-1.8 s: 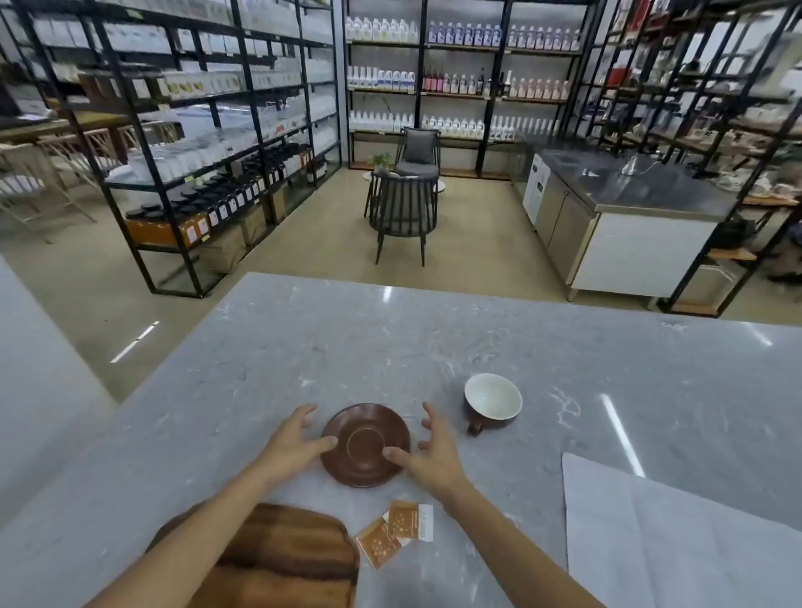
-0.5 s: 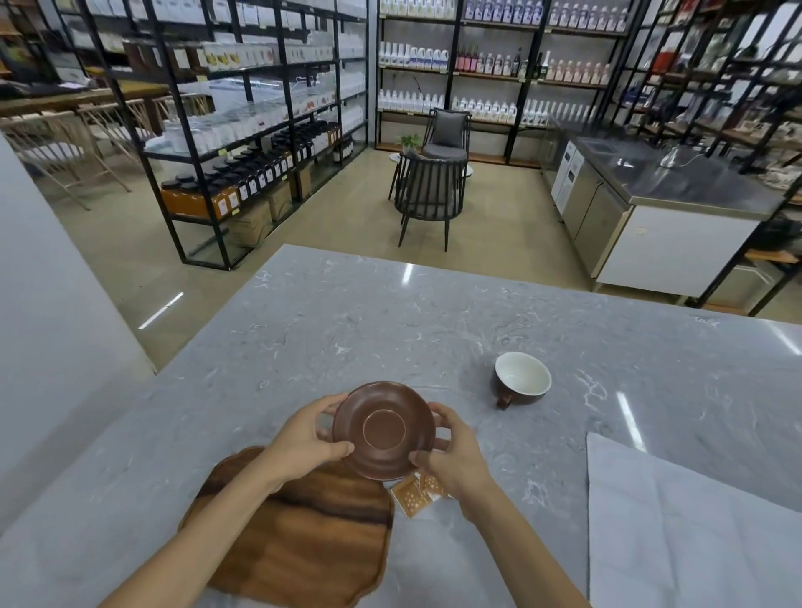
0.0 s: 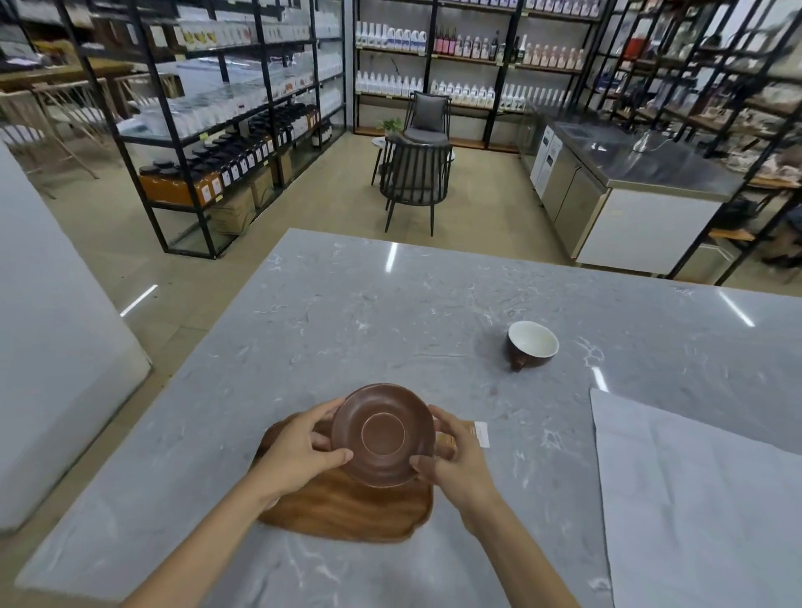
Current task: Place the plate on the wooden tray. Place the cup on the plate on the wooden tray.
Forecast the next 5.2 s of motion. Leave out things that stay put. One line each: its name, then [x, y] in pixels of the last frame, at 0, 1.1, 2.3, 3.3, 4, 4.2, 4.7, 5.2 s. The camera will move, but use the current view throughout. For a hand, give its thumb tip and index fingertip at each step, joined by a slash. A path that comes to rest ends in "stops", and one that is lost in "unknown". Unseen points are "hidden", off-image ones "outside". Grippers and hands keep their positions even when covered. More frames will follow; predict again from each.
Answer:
brown ceramic saucer: [382, 434] [355, 470] [358, 467] [359, 487] stops
brown cup with white interior: [531, 343] [531, 343] [531, 343] [531, 343] [533, 341] [533, 342] [533, 349] [511, 368]
left hand: [352, 457]/[347, 399] [327, 520]/[307, 452] [324, 515]/[306, 446] [433, 368]/[434, 344] [513, 335]/[512, 322] [516, 339]/[517, 323] [518, 347]/[515, 330] [495, 371]/[492, 346]
right hand: [415, 466]/[427, 410] [338, 525]/[389, 471] [336, 521]/[382, 474] [521, 403]/[514, 396] [519, 352]/[501, 354] [516, 356]/[504, 354] [519, 369]/[512, 370] [496, 396]/[487, 400]

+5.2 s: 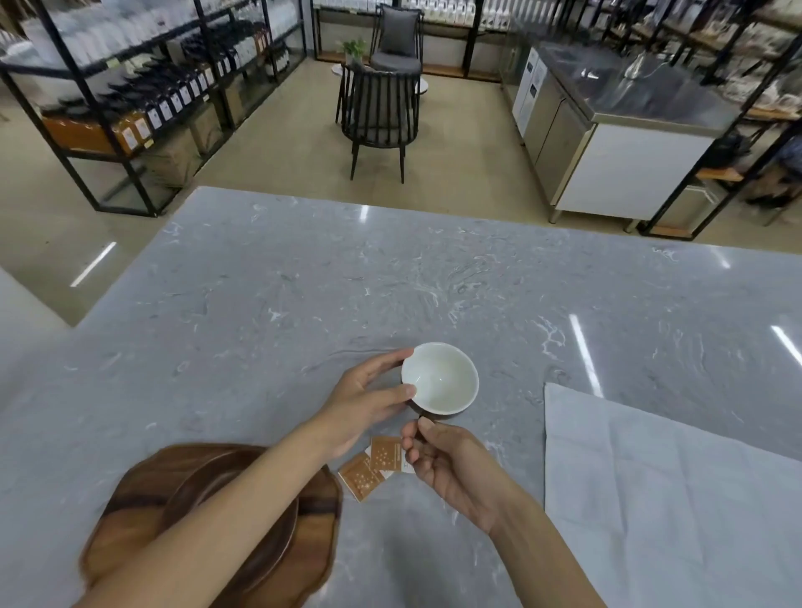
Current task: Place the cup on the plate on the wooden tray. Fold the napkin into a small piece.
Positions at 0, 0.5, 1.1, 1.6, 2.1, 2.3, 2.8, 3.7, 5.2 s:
brown cup with white interior: [440, 380] [328, 451] [209, 516] [199, 529] [208, 525] [196, 533] [210, 524] [214, 519] [223, 527]
white napkin: [677, 508] [677, 508] [677, 508] [677, 508] [677, 508] [677, 508] [677, 508] [677, 508] [644, 504]
left hand: [416, 389]/[415, 353] [302, 464]/[303, 414] [184, 530]/[182, 480] [168, 549]/[171, 498] [164, 552]/[174, 474] [168, 559]/[186, 479] [165, 562]/[188, 482] [169, 555]/[186, 476] outside
right hand: [416, 421]/[400, 432] [300, 504]/[277, 532] [182, 582]/outside [176, 594]/outside [255, 559]/[256, 539] [214, 559]/[198, 521] [234, 549]/[242, 498] [238, 545]/[252, 493] outside

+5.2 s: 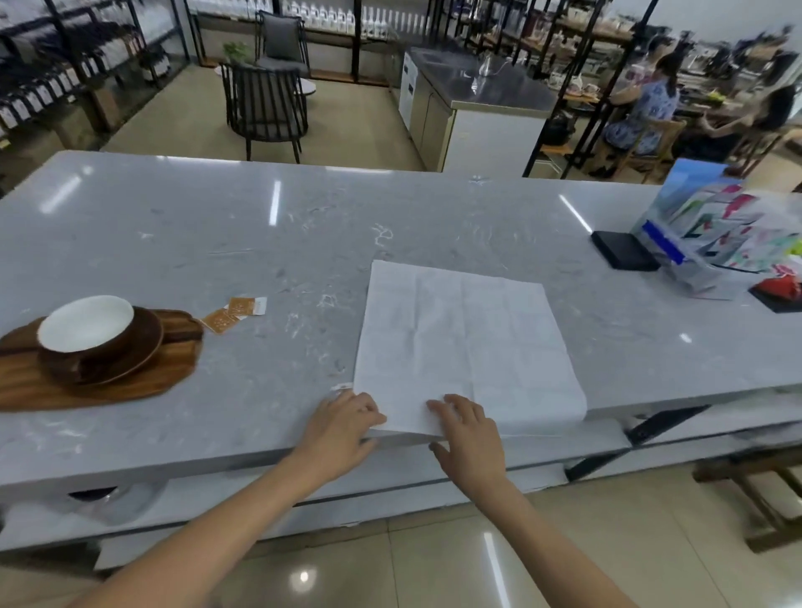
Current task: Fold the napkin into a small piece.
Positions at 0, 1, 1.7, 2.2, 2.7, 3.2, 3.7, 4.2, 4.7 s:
white napkin: [466, 349] [499, 329] [479, 292] [470, 290] [471, 291] [487, 258] [506, 208] [515, 233] [461, 291]
left hand: [378, 439]/[387, 414] [373, 351]/[376, 352] [378, 256]/[377, 257] [370, 279]/[370, 273] [377, 282]/[374, 274] [378, 248]/[370, 248] [375, 208]/[373, 203] [363, 218]/[363, 208] [345, 284]/[346, 277]
right hand: [434, 448]/[432, 407] [603, 361]/[600, 357] [565, 280]/[564, 277] [535, 301]/[534, 291] [534, 302]/[534, 299] [556, 261]/[549, 271] [584, 216]/[575, 214] [595, 222]/[582, 221] [511, 267]/[511, 267]

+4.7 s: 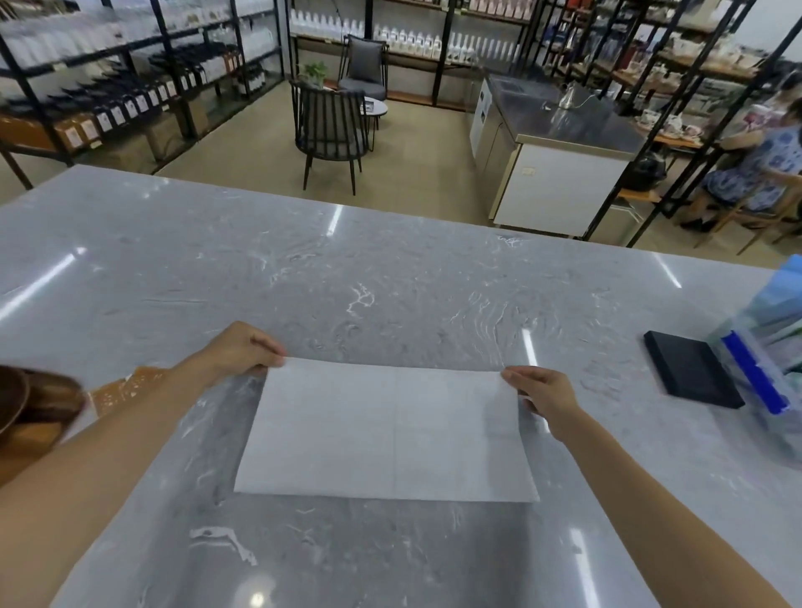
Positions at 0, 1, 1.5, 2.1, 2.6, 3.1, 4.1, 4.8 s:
white napkin: [393, 430] [375, 426] [385, 426] [384, 432] [399, 423] [413, 430] [492, 515] [502, 473]
left hand: [277, 368]/[280, 360] [353, 427]/[347, 392] [296, 422]/[269, 384] [286, 436]/[274, 414] [382, 561]/[351, 520] [314, 558]/[323, 518] outside/[390, 607] [428, 415]/[428, 402]
right hand: [504, 378]/[506, 378] [380, 431]/[389, 395] [459, 454]/[480, 422] [506, 465]/[513, 482] [514, 350]/[522, 341] [366, 590]/[367, 552] outside [588, 423]/[590, 406]

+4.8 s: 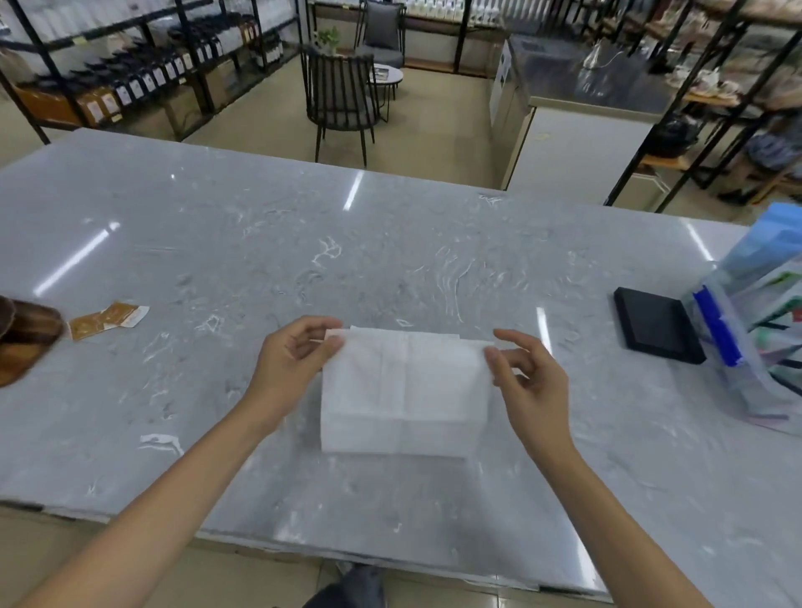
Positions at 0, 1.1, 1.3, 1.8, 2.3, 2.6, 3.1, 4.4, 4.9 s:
white napkin: [405, 392] [402, 380] [401, 383] [403, 387] [402, 387] [402, 388] [403, 397] [424, 392] [422, 411]
left hand: [340, 339]/[341, 327] [393, 357]/[395, 342] [390, 389]/[384, 357] [364, 403]/[351, 365] [366, 410]/[351, 372] [346, 439]/[337, 414] [363, 466]/[353, 469] [392, 344]/[391, 336] [380, 372]/[383, 369]
right hand: [493, 351]/[496, 334] [420, 358]/[427, 337] [412, 382]/[425, 352] [453, 408]/[476, 374] [433, 433]/[467, 395] [454, 443]/[489, 414] [474, 427]/[496, 409] [484, 347]/[484, 331] [498, 391]/[493, 384]

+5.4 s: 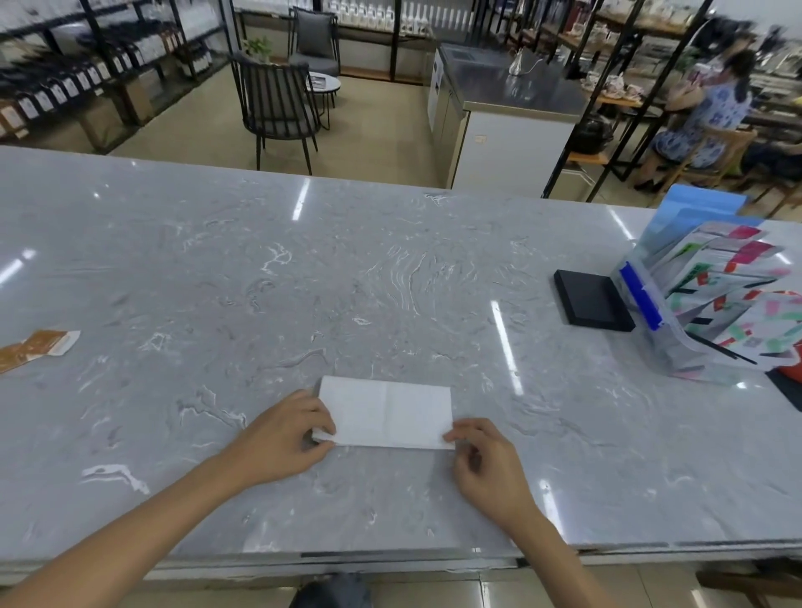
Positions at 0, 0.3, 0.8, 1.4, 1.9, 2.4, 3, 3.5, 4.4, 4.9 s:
white napkin: [385, 414] [381, 412] [377, 415] [392, 419] [389, 419] [359, 415] [353, 411] [351, 419] [352, 421] [352, 441]
left hand: [330, 443]/[331, 437] [356, 402]/[361, 395] [367, 430]/[350, 379] [359, 429]/[358, 400] [350, 419]/[355, 392] [335, 461]/[309, 399] [316, 463]/[310, 405] [344, 407]/[331, 371] [333, 427]/[320, 397] [331, 450]/[351, 415]
right hand: [463, 454]/[447, 447] [406, 415]/[403, 391] [401, 413]/[417, 377] [428, 425]/[463, 417] [437, 422]/[448, 417] [384, 401]/[385, 367] [314, 450]/[314, 410] [359, 410]/[365, 372] [369, 418]/[361, 389] [388, 442]/[374, 425]

